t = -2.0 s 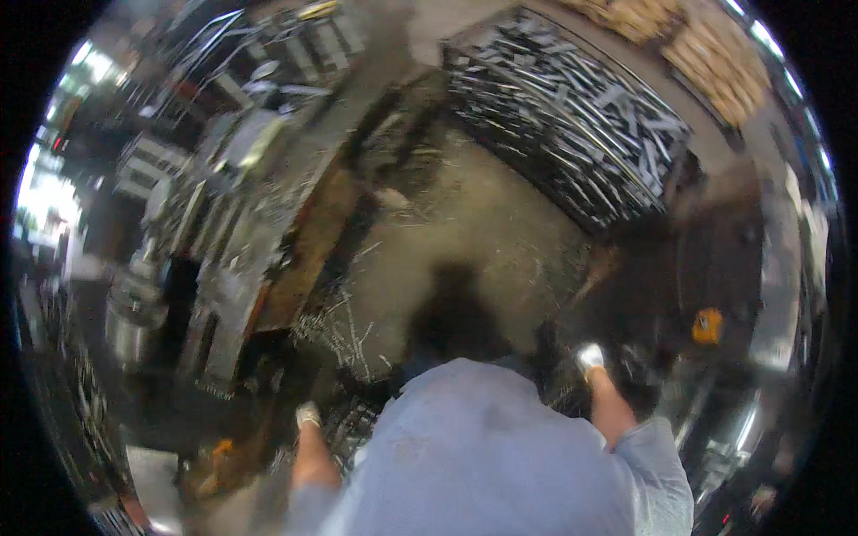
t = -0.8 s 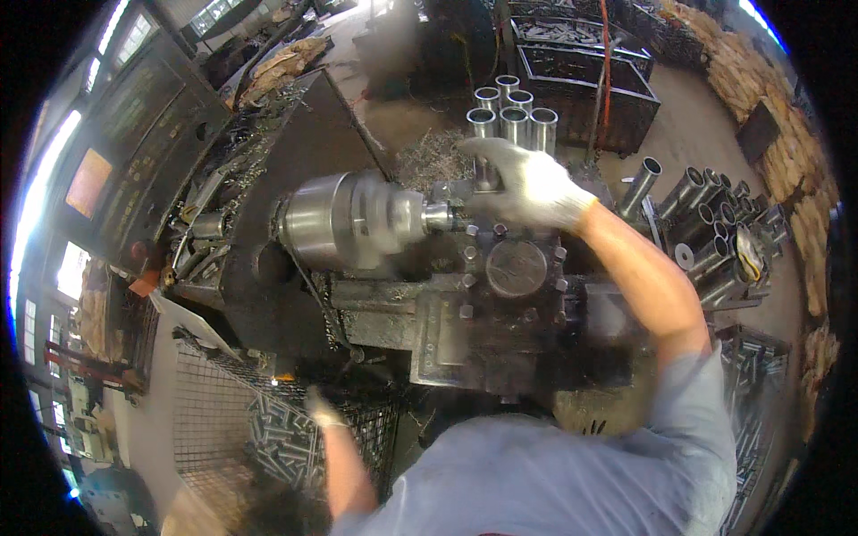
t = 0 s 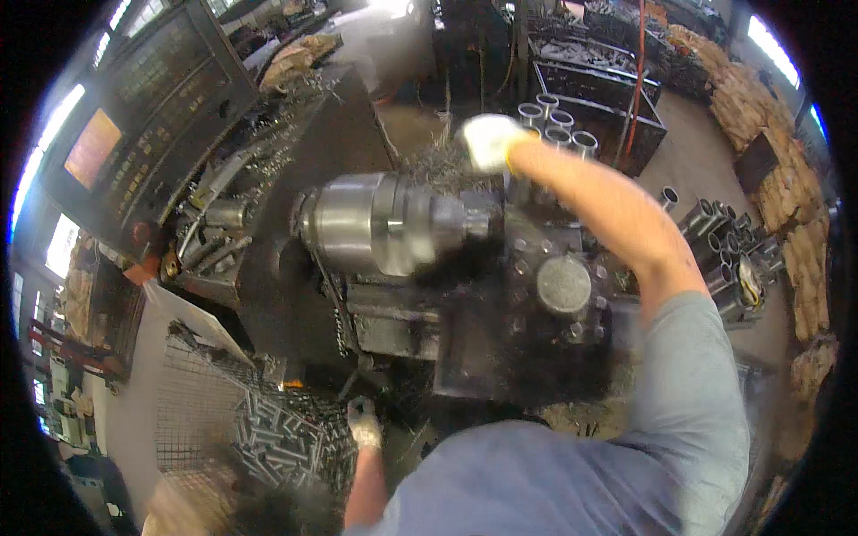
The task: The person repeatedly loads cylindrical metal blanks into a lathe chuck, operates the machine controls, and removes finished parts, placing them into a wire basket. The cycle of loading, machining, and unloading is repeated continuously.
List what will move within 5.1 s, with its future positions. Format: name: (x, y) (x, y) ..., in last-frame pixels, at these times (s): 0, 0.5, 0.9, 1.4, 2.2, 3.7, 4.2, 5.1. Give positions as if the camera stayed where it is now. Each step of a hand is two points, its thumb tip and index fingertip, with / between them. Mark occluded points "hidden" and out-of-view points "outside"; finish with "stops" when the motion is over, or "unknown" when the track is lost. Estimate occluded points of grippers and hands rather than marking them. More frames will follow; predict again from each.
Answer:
flared steel tube: (476, 221) (472, 224) (511, 194) (466, 380) (544, 389) stops
flared steel tube: hidden hidden hidden hidden hidden (408, 294) (482, 229) (483, 229)
split steel sleeve half: hidden hidden hidden (457, 383) (414, 404) (387, 337) hidden hidden
split steel sleeve half: hidden hidden (521, 187) (481, 380) (474, 361) hidden hidden hidden
left hand: (367, 403)/(364, 397) (391, 441)/(391, 442) (390, 389)/(390, 381) (456, 362)/(467, 359) (377, 376)/(417, 367) (385, 336)/(403, 305) (302, 395)/(311, 392) (212, 294)/(191, 282)
right hand: (471, 164)/(475, 154) (474, 243)/(472, 221) (551, 223)/(555, 180) (472, 427)/(480, 414) (625, 206)/(627, 177) (458, 339)/(469, 276) (508, 256)/(511, 233) (654, 286)/(658, 272)

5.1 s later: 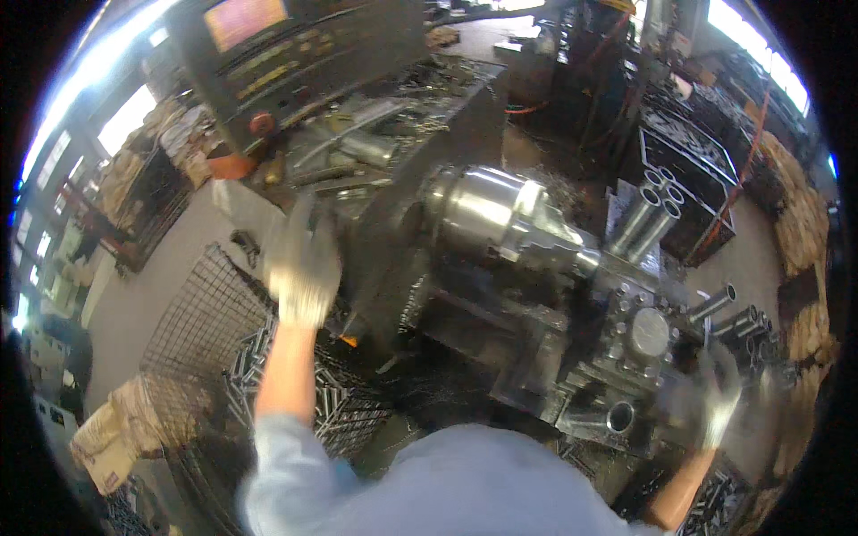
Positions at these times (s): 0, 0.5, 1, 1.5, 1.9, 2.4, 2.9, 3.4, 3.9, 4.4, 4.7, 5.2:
flared steel tube: (599, 419) (599, 419) (523, 465) outside outside outside outside outside outside outside outside outside
left hand: (322, 221)/(303, 199) (425, 353)/(428, 335) (410, 514)/(400, 502) outside outside outside outside outside outside outside outside outside
right hand: (707, 357)/(712, 348) (638, 444)/(650, 423) (517, 461)/(520, 462) outside outside unknown

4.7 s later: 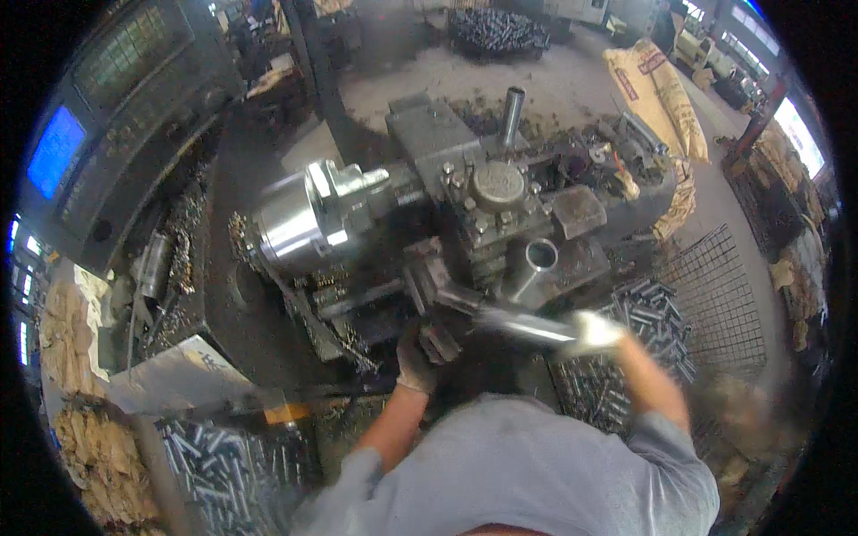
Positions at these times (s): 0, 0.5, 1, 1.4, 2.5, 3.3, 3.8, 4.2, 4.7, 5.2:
flared steel tube: (530, 271) (513, 300) (376, 311) (423, 154) (398, 181) (396, 185) (400, 183) (400, 183) hidden hidden
split steel sleeve half: (437, 340) (436, 358) (372, 320) hidden hidden hidden hidden hidden hidden hidden
split steel sleeve half: (459, 297) (459, 297) (396, 282) hidden hidden hidden hidden hidden hidden hidden
left hand: (420, 318)/(438, 308) (414, 329)/(437, 320) (330, 300)/(355, 278) (362, 366)/(358, 355) (307, 425)/(314, 412) (303, 426)/(298, 422) (212, 243)/(188, 222) (231, 170)/(196, 153) outside outside/(668, 534)
right hand: (561, 357)/(560, 336) (509, 315)/(504, 293) (404, 313)/(409, 285) (450, 151)/(428, 134) (409, 207)/(398, 190) (414, 199)/(414, 187) (488, 298)/(470, 277) (482, 345)/(468, 329) (431, 477)/(420, 472) outside/(403, 534)

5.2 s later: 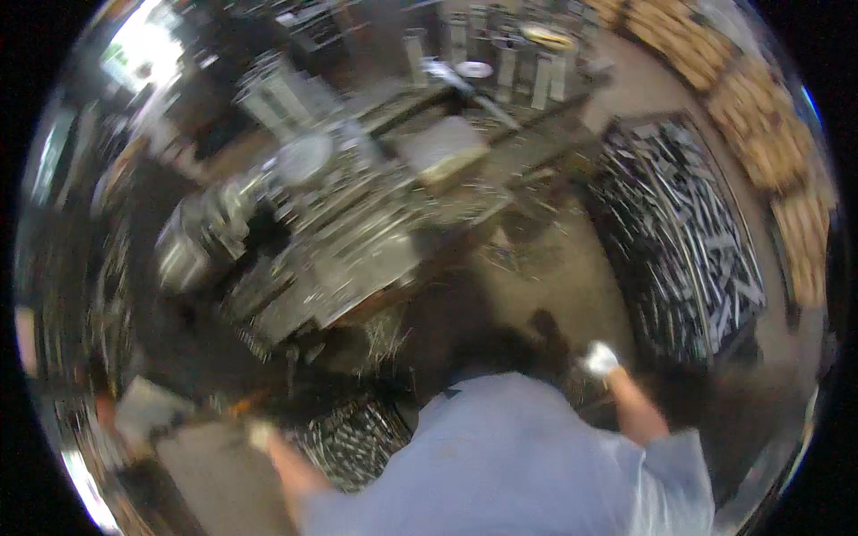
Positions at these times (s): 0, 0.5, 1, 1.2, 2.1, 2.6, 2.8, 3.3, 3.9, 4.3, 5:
flared steel tube: hidden hidden hidden hidden hidden (244, 181) (244, 181) (249, 176) (257, 181) (275, 167) (308, 297)
flared steel tube: hidden hidden (634, 133) (611, 137) (606, 178) (273, 284) (279, 252) (287, 242) stops
flared steel tube: hidden hidden (666, 184) (665, 184) (641, 184) (364, 227) (363, 223) (347, 224) stops
left hand: (245, 398)/(244, 405) (446, 325)/(439, 318) (636, 155)/(634, 141) (615, 143)/(610, 128) (597, 193)/(594, 190) (293, 297)/(280, 290) (290, 263)/(276, 257) (302, 283)/(294, 266) (202, 229)/(176, 217) (204, 230)/(181, 220) (307, 296)/(310, 285)
right hand: (570, 361)/(579, 354) (638, 291)/(639, 288) (658, 205)/(664, 207) (665, 197)/(667, 202) (637, 201)/(636, 191) (370, 257)/(358, 223) (362, 256)/(351, 220) (270, 177)/(281, 164) (274, 186)/(276, 172) (309, 153)/(307, 137) (344, 326)/(353, 319)

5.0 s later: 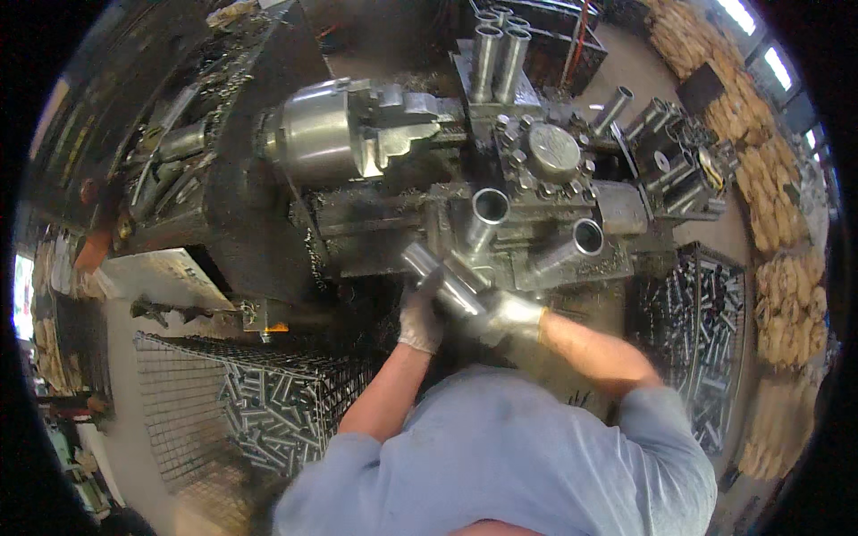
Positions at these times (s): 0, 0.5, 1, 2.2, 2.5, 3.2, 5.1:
flared steel tube: (446, 280) (574, 243) (568, 250) (568, 250) (568, 250) (568, 250) outside
flared steel tube: (567, 249) (608, 277) (405, 325) (456, 123) (465, 124) (457, 119) hidden
split steel sleeve half: (437, 289) (488, 291) (390, 331) hidden hidden hidden hidden
left hand: (433, 274)/(436, 262) (526, 289)/(496, 247) (350, 296)/(395, 282) (342, 331)/(341, 330) (264, 359)/(279, 356) (180, 250)/(154, 240) outside/(611, 531)
right hand: (475, 331)/(470, 323) (598, 302)/(592, 269) (524, 306)/(522, 280) (480, 146)/(477, 131) (487, 150)/(491, 136) (649, 179)/(654, 165) outside

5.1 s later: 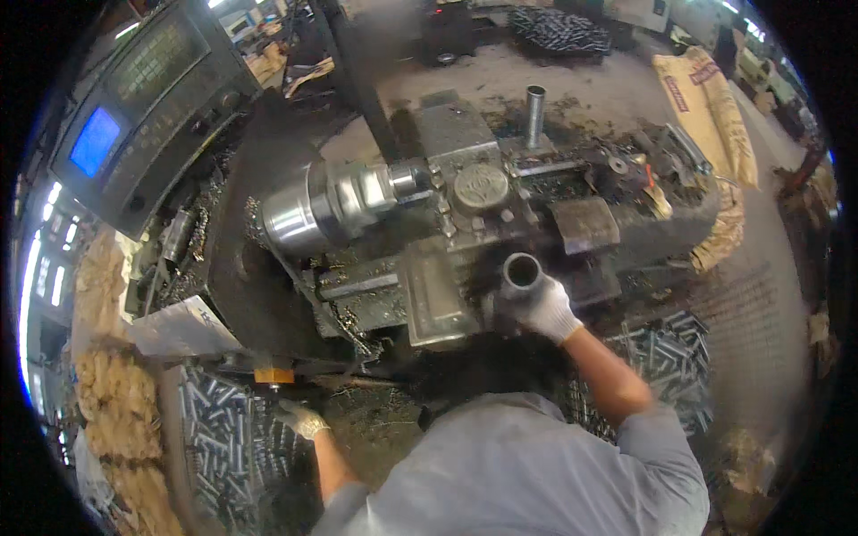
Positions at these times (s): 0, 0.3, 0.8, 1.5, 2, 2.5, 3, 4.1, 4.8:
flared steel tube: (408, 178) (408, 178) (408, 178) (408, 178) (398, 183) (375, 181) (474, 316) hidden hidden
flared steel tube: (516, 281) (518, 283) (518, 283) (518, 283) (518, 283) (518, 283) (518, 283) (340, 307) (415, 174)
split steel sleeve half: hidden hidden hidden hidden hidden hidden (436, 330) (349, 314) hidden
split steel sleeve half: hidden hidden hidden hidden hidden (437, 171) (429, 272) (383, 282) hidden
left hand: (290, 401)/(281, 405) (292, 391)/(289, 389) (391, 370)/(388, 368) (317, 201)/(289, 179) (322, 203)/(294, 179) (375, 226)/(341, 199) (415, 308)/(437, 303) (321, 291)/(348, 273) (322, 403)/(327, 399)
right hand: (499, 309)/(514, 280) (561, 249)/(554, 230) (429, 181)/(435, 173) (473, 129)/(471, 117) (433, 188)/(430, 185) (439, 207)/(437, 156) (510, 368)/(513, 351) (387, 309)/(403, 279) (435, 195)/(429, 176)

